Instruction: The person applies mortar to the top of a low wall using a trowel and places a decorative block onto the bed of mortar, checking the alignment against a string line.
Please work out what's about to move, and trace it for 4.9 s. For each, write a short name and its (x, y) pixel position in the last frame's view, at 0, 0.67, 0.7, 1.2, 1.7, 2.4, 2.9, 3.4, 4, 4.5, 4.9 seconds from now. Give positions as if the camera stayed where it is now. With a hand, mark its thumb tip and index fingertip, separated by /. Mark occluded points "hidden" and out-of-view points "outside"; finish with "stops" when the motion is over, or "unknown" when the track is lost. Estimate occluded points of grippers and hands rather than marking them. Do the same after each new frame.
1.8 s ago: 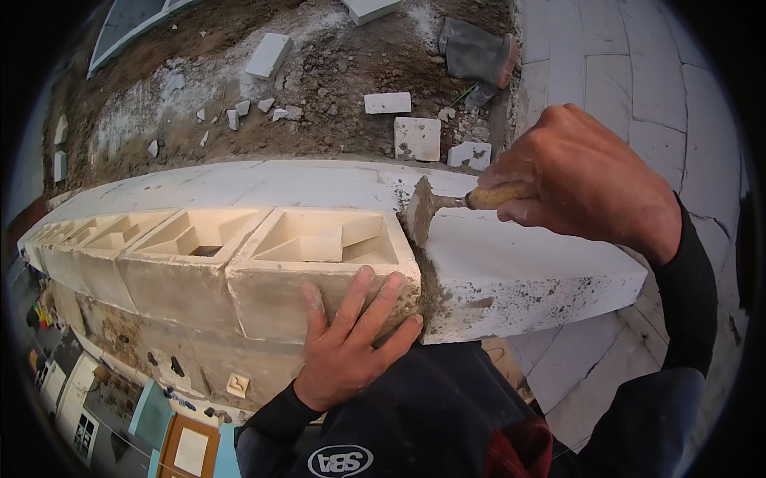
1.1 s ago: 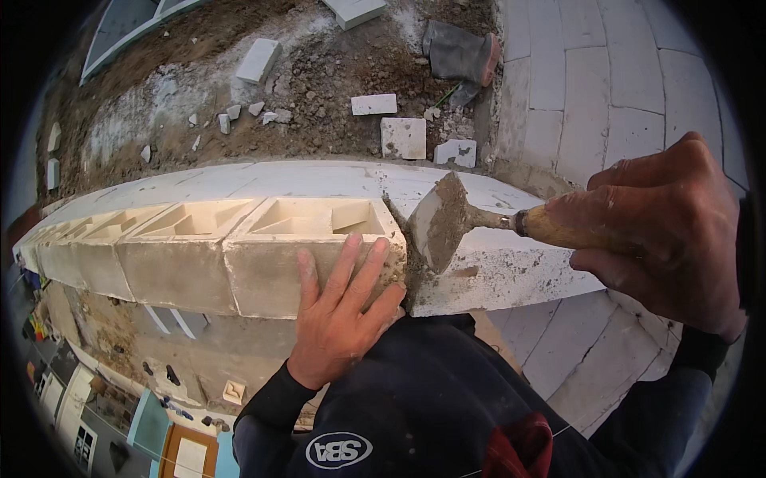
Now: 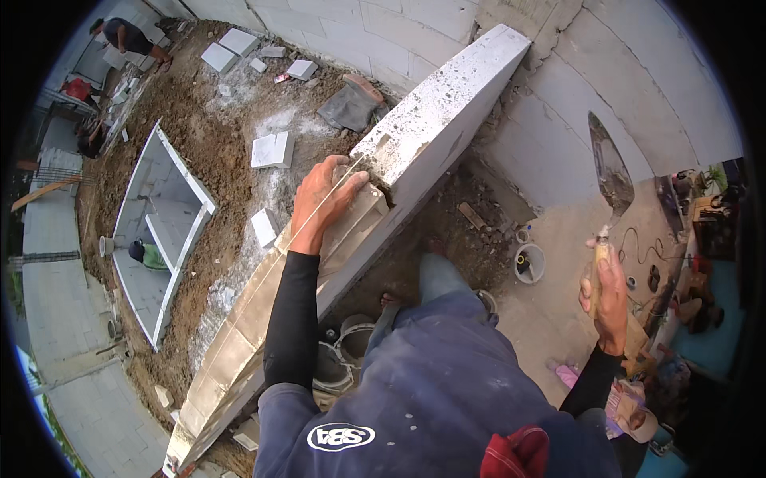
steel trowel with wooden handle: (612, 209) (411, 218) (408, 218) (405, 226) (409, 228) (411, 229) (398, 217) (409, 230) (408, 229) stops
left hand: (364, 176)/(341, 161) (340, 154)/(330, 155) (340, 154)/(331, 153) (329, 150)/(324, 152) (336, 149)/(324, 152) (328, 143)/(318, 155) stops
right hand: (596, 259)/(581, 247) (418, 267)/(423, 264) (414, 263)/(419, 260) (409, 261)/(417, 258) (413, 267)/(422, 264) (412, 264)/(420, 261) (403, 258)/(410, 259) (409, 263)/(417, 263) (410, 261)/(417, 261) (409, 261)/(417, 260) (404, 259)/(414, 259)

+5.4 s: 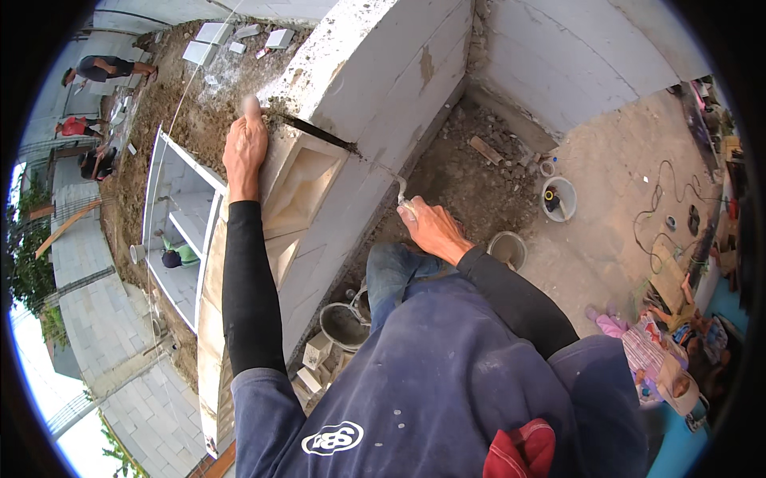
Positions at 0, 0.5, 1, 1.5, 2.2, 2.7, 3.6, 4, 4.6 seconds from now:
steel trowel with wooden handle: (397, 179) (355, 167) (370, 169) (341, 153) (342, 157) (365, 176) (373, 176) (381, 175) (376, 184)
right hand: (399, 211)/(413, 211) (365, 212)/(378, 209) (365, 205)/(378, 202) (351, 196)/(364, 195) (347, 190)/(363, 191) (372, 213)/(386, 211) (366, 206)/(381, 208) (376, 212)/(389, 211) (374, 216)/(386, 213)

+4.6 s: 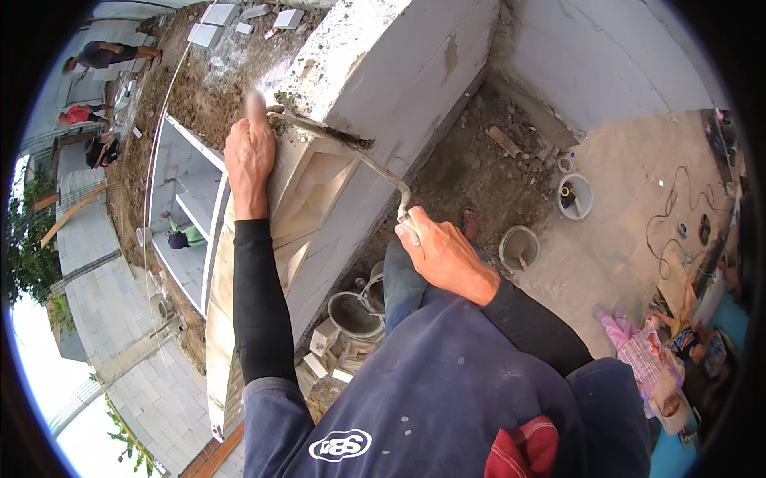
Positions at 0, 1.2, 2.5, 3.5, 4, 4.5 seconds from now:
steel trowel with wooden handle: (399, 185) (416, 185) (403, 182) (370, 142) (394, 157) (446, 181)
left hand: (252, 94)/(268, 115) (260, 90)/(270, 112) (252, 96)/(267, 118) (262, 83)/(275, 107) (263, 85)/(272, 111) (240, 142)/(236, 136)
right hand: (395, 221)/(407, 216) (423, 226)/(437, 224) (385, 198)/(400, 207) (373, 176)/(387, 190) (397, 178)/(421, 191) (450, 202)/(466, 204)

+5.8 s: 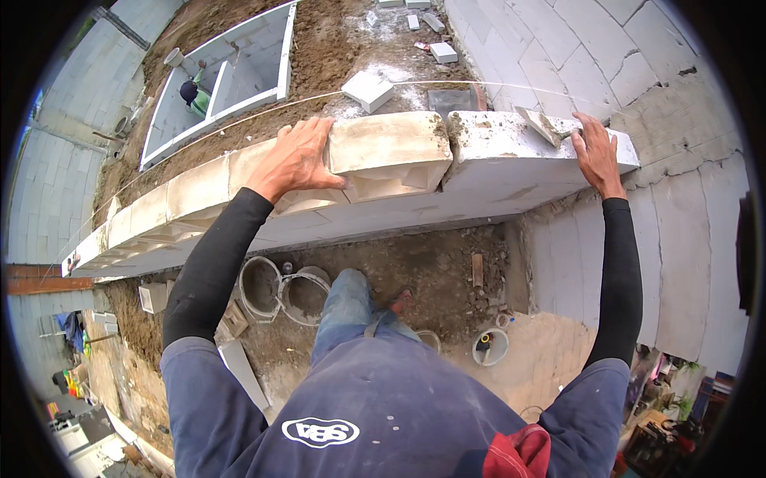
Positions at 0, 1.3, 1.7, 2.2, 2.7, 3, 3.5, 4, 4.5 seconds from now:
steel trowel with wooden handle: (551, 130) (540, 130) (540, 130) (540, 130) (540, 130) (540, 130) (540, 130) (578, 162) (456, 300)
left hand: (340, 183)/(330, 118) (358, 181)/(347, 120) (359, 181)/(349, 117) (360, 181)/(348, 118) (359, 179)/(346, 116) (352, 180)/(346, 117) (347, 175)/(343, 113) (333, 181)/(343, 107) (329, 168)/(358, 96)
right hand: (576, 134)/(578, 112) (367, 192)/(368, 167) (377, 162)/(378, 139) (373, 170)/(369, 146) (387, 185)/(387, 137) (427, 171)/(399, 122) (539, 125)/(548, 97) (582, 168)/(589, 154) (449, 305)/(444, 296)

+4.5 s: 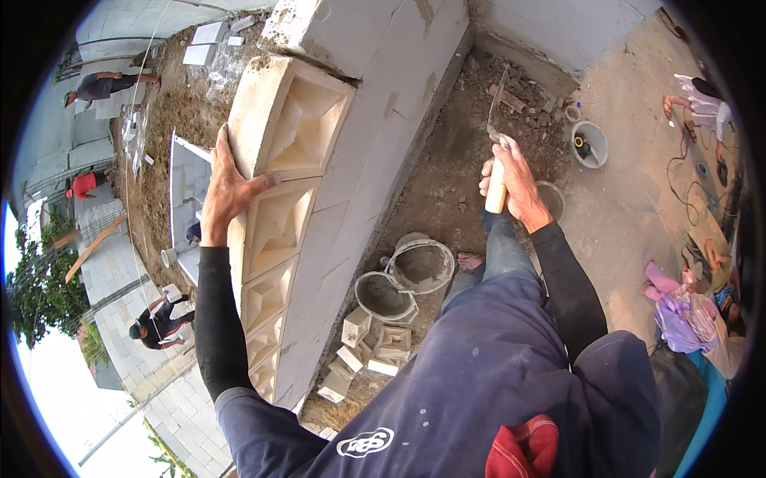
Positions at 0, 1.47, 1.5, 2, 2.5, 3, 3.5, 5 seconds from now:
steel trowel with wooden handle: (494, 134) (365, 237) (373, 233) (348, 213) (347, 211) (356, 206) (364, 195) (422, 181)
left hand: (274, 177)/(224, 122) (264, 150)/(218, 112) (264, 149)/(218, 112) (218, 126)/(213, 105) (231, 117)/(215, 109) (272, 161)/(221, 114) (275, 170)/(216, 112) (275, 171)/(223, 116)
right hand: (500, 145)/(491, 143) (382, 265)/(386, 256) (387, 264)/(391, 254) (371, 254)/(372, 228) (367, 250)/(369, 224) (374, 252)/(380, 225) (386, 234)/(389, 211) (438, 214)/(437, 209)

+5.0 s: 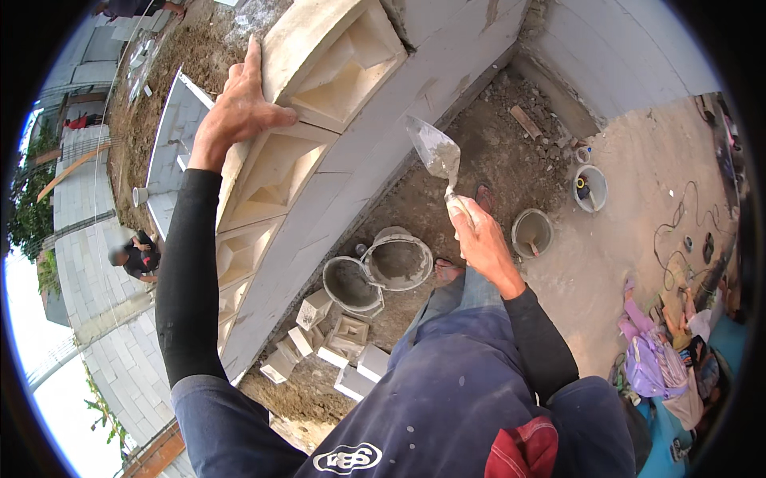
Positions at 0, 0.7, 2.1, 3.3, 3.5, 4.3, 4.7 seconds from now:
steel trowel with wooden handle: (446, 171) (421, 124) (394, 158) (362, 201) (430, 171) (387, 177) (383, 174)
left hand: (289, 118)/(250, 46) (308, 84)/(257, 29) (342, 24)/outside (338, 19)/outside (314, 49)/(258, 13) (281, 124)/(231, 66) (283, 123)/(232, 70)
right hand: (451, 211)/(448, 206) (416, 159)/(418, 162) (397, 184)/(399, 182) (368, 235)/(375, 231) (421, 216)/(429, 196) (412, 214)/(418, 188) (412, 207)/(417, 181)

